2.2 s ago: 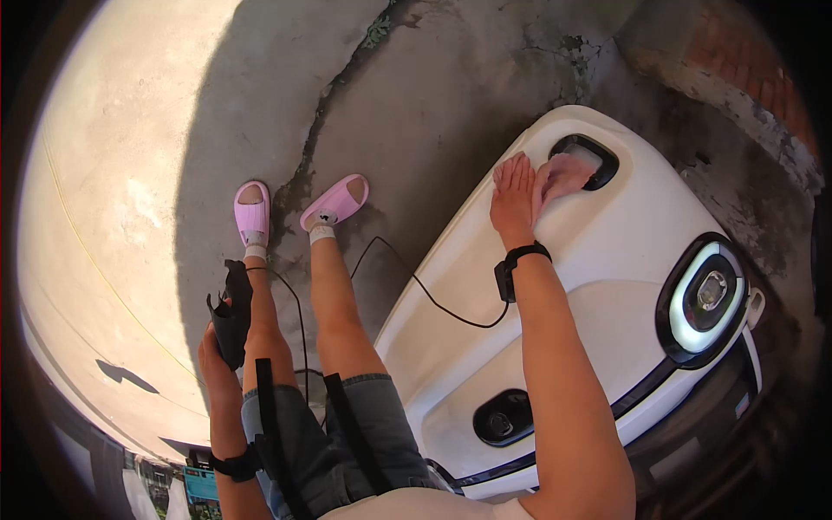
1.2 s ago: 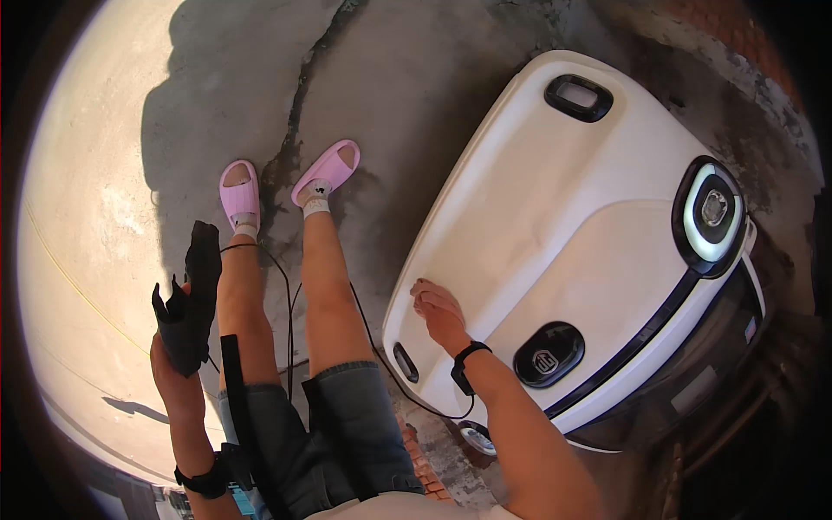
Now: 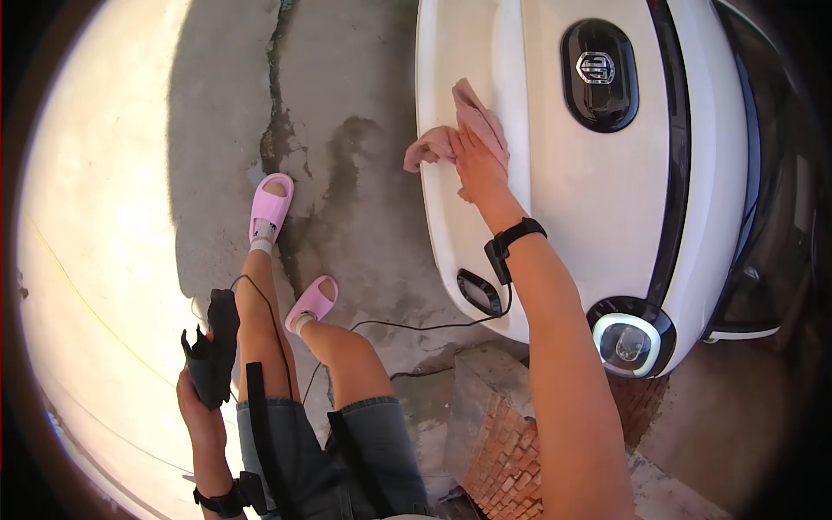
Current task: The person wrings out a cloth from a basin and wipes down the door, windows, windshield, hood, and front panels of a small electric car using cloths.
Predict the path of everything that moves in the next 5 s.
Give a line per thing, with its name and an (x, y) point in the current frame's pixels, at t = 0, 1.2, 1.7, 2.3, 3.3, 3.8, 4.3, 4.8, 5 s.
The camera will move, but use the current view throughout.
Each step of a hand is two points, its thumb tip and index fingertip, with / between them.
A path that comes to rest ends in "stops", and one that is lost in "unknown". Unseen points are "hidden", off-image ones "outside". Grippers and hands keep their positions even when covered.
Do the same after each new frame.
pink cloth: (463, 131) (618, 81) (624, 221) (618, 5) (728, 195) (659, 288) (543, 325) (513, 348) (570, 376)
dark gray cloth: (212, 348) (123, 369) (98, 351) hidden (732, 270) (699, 219) (600, 286) (560, 325) (610, 348)
left hand: (199, 368)/(199, 349) (85, 383)/(108, 332) (62, 360)/(80, 302) unknown
right hand: (458, 184)/(456, 156) (618, 121)/(631, 77) (611, 241)/(633, 193) (616, 60)/(643, 23) (700, 310)/(700, 247) (700, 213)/(690, 252) (589, 294)/(570, 321) (552, 339)/(536, 350) (595, 359)/(585, 376)

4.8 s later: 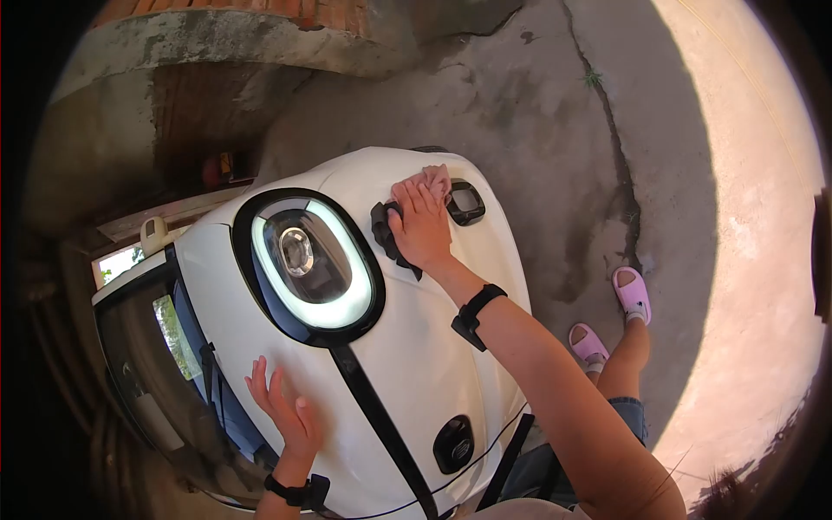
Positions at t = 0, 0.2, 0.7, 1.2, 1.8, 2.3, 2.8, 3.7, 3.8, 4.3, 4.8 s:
pink cloth: (429, 185) (358, 195) (375, 148) (326, 149) (301, 156) (347, 139) (378, 135) (459, 153) (436, 143) (408, 149) (491, 214)
dark gray cloth: (387, 231) (341, 267) (350, 189) (333, 187) (314, 185) (355, 167) (380, 163) (455, 171) (440, 172) (427, 172) (478, 247)
left hand: (296, 390)/(272, 359) (273, 315)/(242, 276) (275, 304)/(242, 264) (280, 311)/(255, 270) (289, 321)/(266, 283) (294, 336)/(276, 295) (286, 344)/(272, 304) unknown
right hand: (390, 213)/(396, 184) (345, 238)/(336, 202) (349, 173)/(350, 158) (316, 161)/(317, 167) (287, 178)/(286, 179) (339, 168)/(329, 161) (367, 154)/(366, 150) (448, 156)/(445, 155) (436, 153)/(432, 152) (398, 172)/(398, 155) (471, 231)/(480, 209)

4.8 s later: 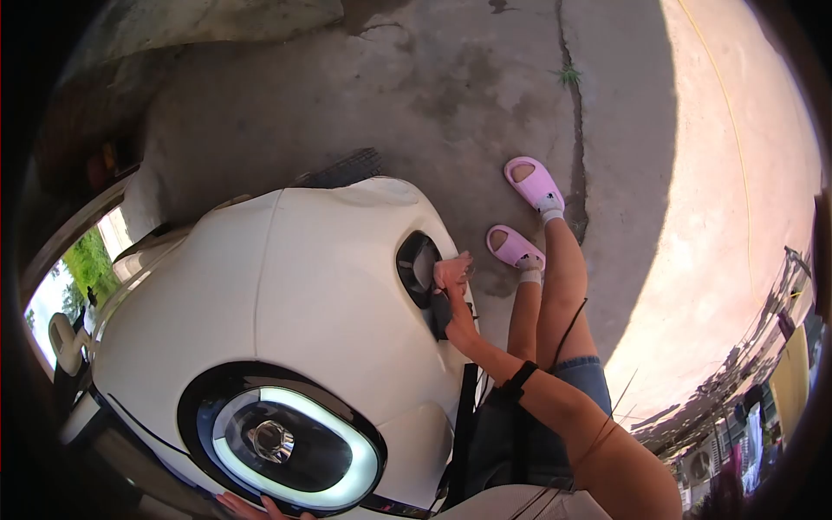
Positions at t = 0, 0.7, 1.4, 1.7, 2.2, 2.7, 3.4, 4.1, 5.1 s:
pink cloth: (452, 270) (444, 216) (429, 220) (441, 203) (291, 247) (275, 279) (424, 292) (481, 305) (418, 379)
dark gray cloth: (441, 313) (429, 266) (398, 243) (431, 219) (284, 275) (288, 340) (395, 348) (452, 315) (400, 399)
right hand: (430, 293)/(438, 263) (436, 237)/(431, 230) (406, 246)/(415, 236) (413, 233)/(424, 217) (304, 307)/(307, 297) (284, 357)/(263, 324) (409, 355)/(408, 320) (463, 328)/(467, 307) (409, 407)/(404, 380)

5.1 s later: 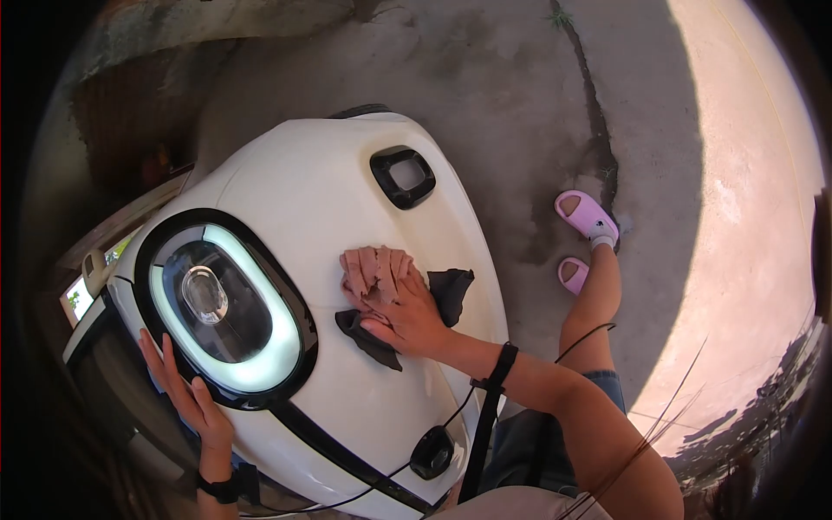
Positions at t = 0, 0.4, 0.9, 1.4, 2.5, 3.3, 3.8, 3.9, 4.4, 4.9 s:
pink cloth: (374, 274) (407, 144) (446, 145) (496, 260) (456, 356) (547, 321) (549, 271) (551, 282) (496, 299) (510, 322)
dark gray cloth: (383, 334) (381, 182) (438, 169) (478, 276) (527, 292) (527, 292) (528, 274) (529, 281) (477, 295) (500, 300)
left hand: (190, 374)/(161, 331) (191, 373)/(160, 329) (192, 375)/(161, 330) (190, 373)/(161, 332) (355, 503)/(314, 493) (370, 508)/(335, 500) unknown
right hand: (362, 310)/(358, 273) (377, 175)/(377, 151) (425, 153)/(435, 152) (485, 270)/(479, 259) (443, 392)/(439, 366) (543, 326)/(544, 319) (525, 283)/(522, 270) (530, 293)/(530, 280) (492, 292)/(485, 289) (488, 313)/(491, 291)

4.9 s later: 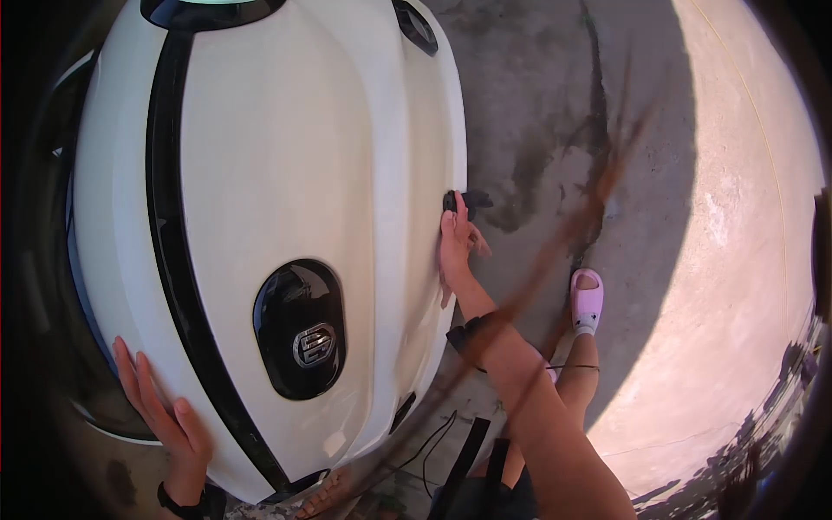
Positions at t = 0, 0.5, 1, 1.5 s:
pink cloth: (468, 242) (428, 350) (414, 342) hidden
dark gray cloth: (464, 203) (444, 317) (425, 316) (398, 316)
left hand: (175, 398)/(134, 347) (156, 381)/(149, 355) (184, 380)/(150, 360) (269, 483)/(234, 486)
right hand: (446, 215)/(455, 198) (436, 302)/(441, 293) (417, 316)/(412, 304) (377, 333)/(375, 316)

